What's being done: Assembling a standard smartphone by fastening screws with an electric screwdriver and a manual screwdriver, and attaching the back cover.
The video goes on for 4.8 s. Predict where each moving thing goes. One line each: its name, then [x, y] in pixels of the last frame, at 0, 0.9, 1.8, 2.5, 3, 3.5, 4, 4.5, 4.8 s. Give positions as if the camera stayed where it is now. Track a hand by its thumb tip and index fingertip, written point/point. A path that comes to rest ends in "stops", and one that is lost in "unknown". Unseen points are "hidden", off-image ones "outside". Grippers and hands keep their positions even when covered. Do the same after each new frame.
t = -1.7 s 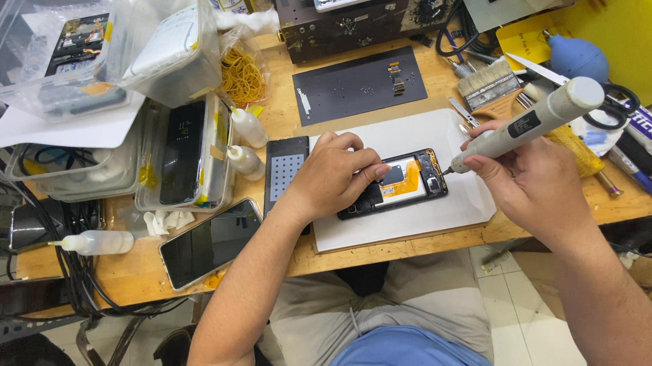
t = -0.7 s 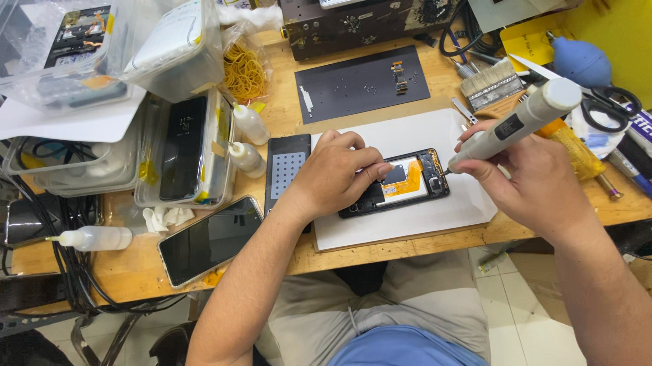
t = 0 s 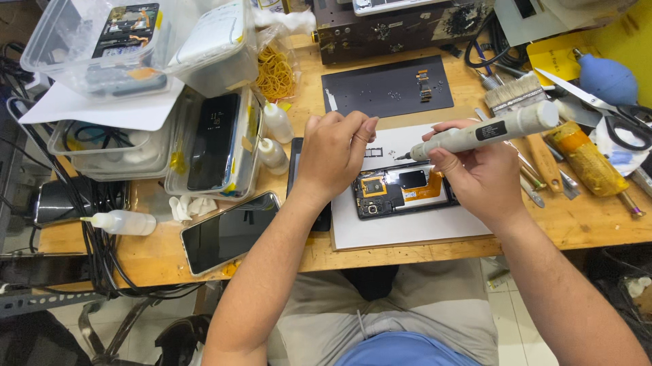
grey electric screwdriver: [482, 133] [513, 131] [550, 109] [552, 101] [539, 122] [539, 123] [539, 123] [536, 125] [549, 103]
left hand: [375, 121]/[370, 140] [398, 163]/[393, 164] [402, 164]/[398, 168] [403, 164]/[398, 168] [419, 167]/[410, 162] [414, 168]/[411, 166] [416, 167]/[407, 168] [421, 172]/[416, 173] [422, 177]/[417, 162]
right hand: [433, 146]/[441, 128] [450, 148]/[450, 133] [493, 134]/[500, 125] [492, 128]/[499, 120] [469, 144]/[473, 126] [468, 147]/[472, 128] [467, 147]/[471, 128] [467, 156]/[465, 131] [491, 130]/[500, 120]

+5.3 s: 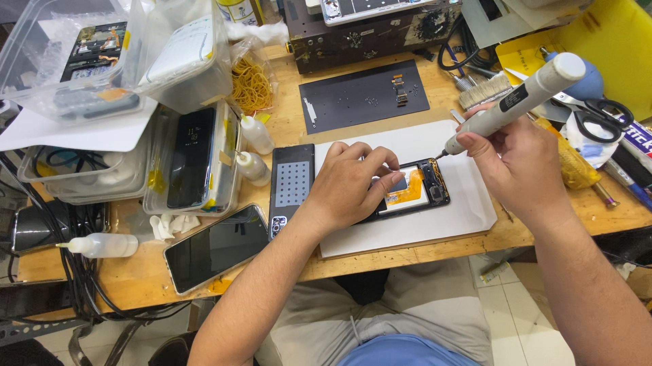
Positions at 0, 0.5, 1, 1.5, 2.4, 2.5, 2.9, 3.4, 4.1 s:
grey electric screwdriver: [512, 105] [502, 103] [504, 98] [498, 99] [456, 126] [459, 125] [480, 129] [503, 136] [530, 164]
left hand: [399, 176]/[392, 169] [397, 175]/[391, 169] [394, 173]/[390, 170] [394, 171]/[390, 172] [349, 132]/[346, 148] [356, 140]/[357, 148] [372, 165]/[375, 155] [388, 170]/[385, 171] [389, 171]/[383, 183]
right hand: [464, 131]/[473, 121] [454, 136]/[467, 119] [454, 132]/[465, 120] [449, 136]/[463, 118] [413, 140]/[418, 124] [414, 140]/[420, 124] [426, 146]/[431, 127] [435, 160]/[434, 136] [473, 191]/[477, 168]

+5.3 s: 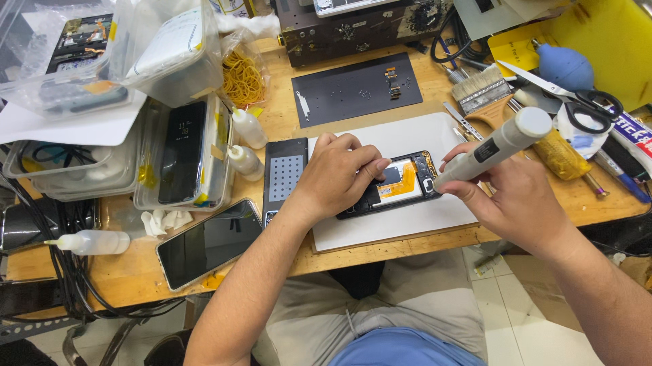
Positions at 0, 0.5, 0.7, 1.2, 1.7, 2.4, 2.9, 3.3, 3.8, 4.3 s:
grey electric screwdriver: [492, 150] [496, 147] [493, 148] [500, 123] [450, 120] [464, 120] [457, 121] [466, 118] [441, 159] [433, 171]
left hand: [383, 163]/[378, 176] [383, 163]/[378, 176] [383, 163]/[377, 173] [346, 127]/[344, 142] [352, 128]/[347, 144] [364, 155]/[366, 151] [367, 160]/[365, 157] [365, 159]/[367, 156] [343, 122]/[335, 133] [348, 127]/[345, 132]
right hand: [445, 186]/[451, 166] [450, 183]/[451, 172] [447, 184]/[450, 172] [439, 138]/[444, 122] [406, 136]/[411, 121] [413, 136]/[416, 119] [407, 139]/[411, 120] [409, 141]/[410, 121] [394, 190]/[394, 182] [386, 201]/[387, 183]

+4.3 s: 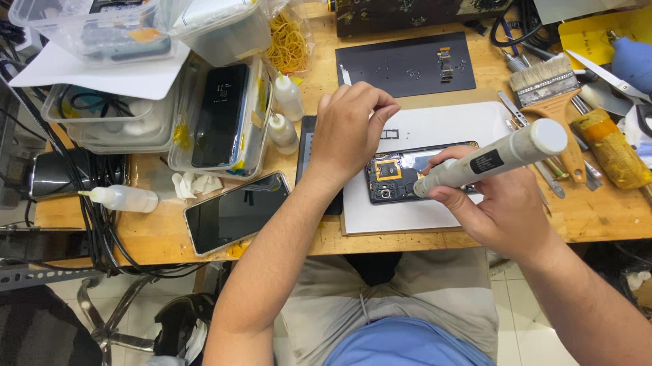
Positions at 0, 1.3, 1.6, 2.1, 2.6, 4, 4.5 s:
grey electric screwdriver: [489, 163] [478, 153] [605, 117] [558, 118] [500, 147] [462, 144] [549, 85]
left hand: [395, 107]/[390, 112] [410, 145]/[404, 146] [424, 151]/[413, 152] [422, 152]/[419, 157] [401, 119]/[387, 146] [364, 77]/[359, 110] [378, 87]/[374, 115]
right hand: [432, 190]/[433, 171] [434, 183]/[430, 165] [507, 137]/[509, 113] [474, 142]/[477, 122] [442, 176]/[446, 153] [416, 181]/[427, 160] [480, 98]/[488, 85]

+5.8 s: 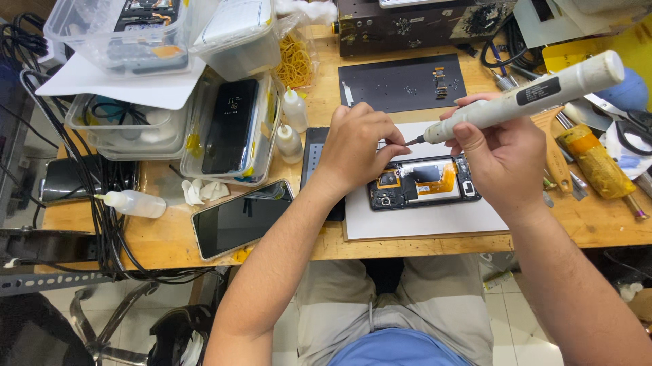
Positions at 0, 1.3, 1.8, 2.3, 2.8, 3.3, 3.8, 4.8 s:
grey electric screwdriver: [522, 102] [399, 114] [393, 107] [394, 110] [488, 102] [493, 106] [546, 101] [560, 106]
opened smartphone with orange flex cable: [424, 183] [424, 183] [424, 183] [424, 183] [424, 183] [421, 187] [438, 180] [438, 180]
left hand: [409, 150]/[399, 151] [329, 77]/[342, 73] [333, 78]/[347, 74] [337, 79]/[350, 75] [343, 82]/[362, 94] [361, 220]/[369, 170] [403, 154]/[393, 147] [408, 135]/[406, 136]
right hand: [460, 121]/[463, 108] [369, 154]/[378, 135] [365, 152]/[375, 133] [367, 153]/[375, 136] [438, 121]/[438, 112] [447, 122]/[451, 111] [488, 111]/[487, 102] [502, 113]/[497, 100]

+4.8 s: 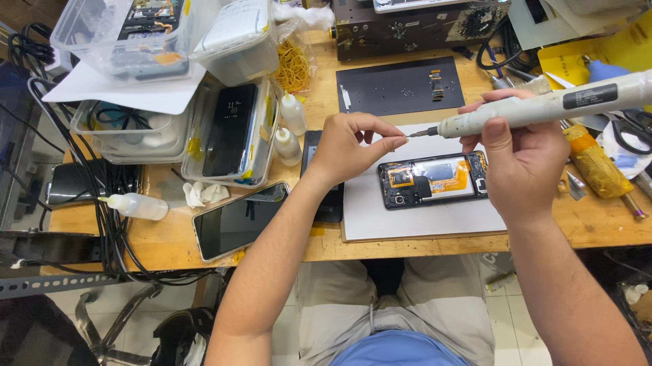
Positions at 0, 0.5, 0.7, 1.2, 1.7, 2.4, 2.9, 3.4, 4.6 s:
grey electric screwdriver: [550, 108] [539, 113] [536, 114] [518, 117] [471, 170] [436, 175] [433, 167] [462, 165] [590, 134]
left hand: [404, 138]/[402, 139] [411, 147]/[402, 147] [410, 148]/[402, 149] [410, 160]/[407, 161] [355, 89]/[369, 88] [357, 90]/[367, 89] [357, 90]/[366, 90] [358, 90]/[368, 92] [419, 213]/[423, 165]
right hand: [493, 115]/[489, 102] [477, 125]/[476, 108] [474, 125]/[474, 109] [449, 142]/[453, 119] [421, 196]/[422, 176] [398, 207]/[402, 179] [396, 201]/[399, 177] [420, 192]/[415, 179] [602, 139]/[562, 119]

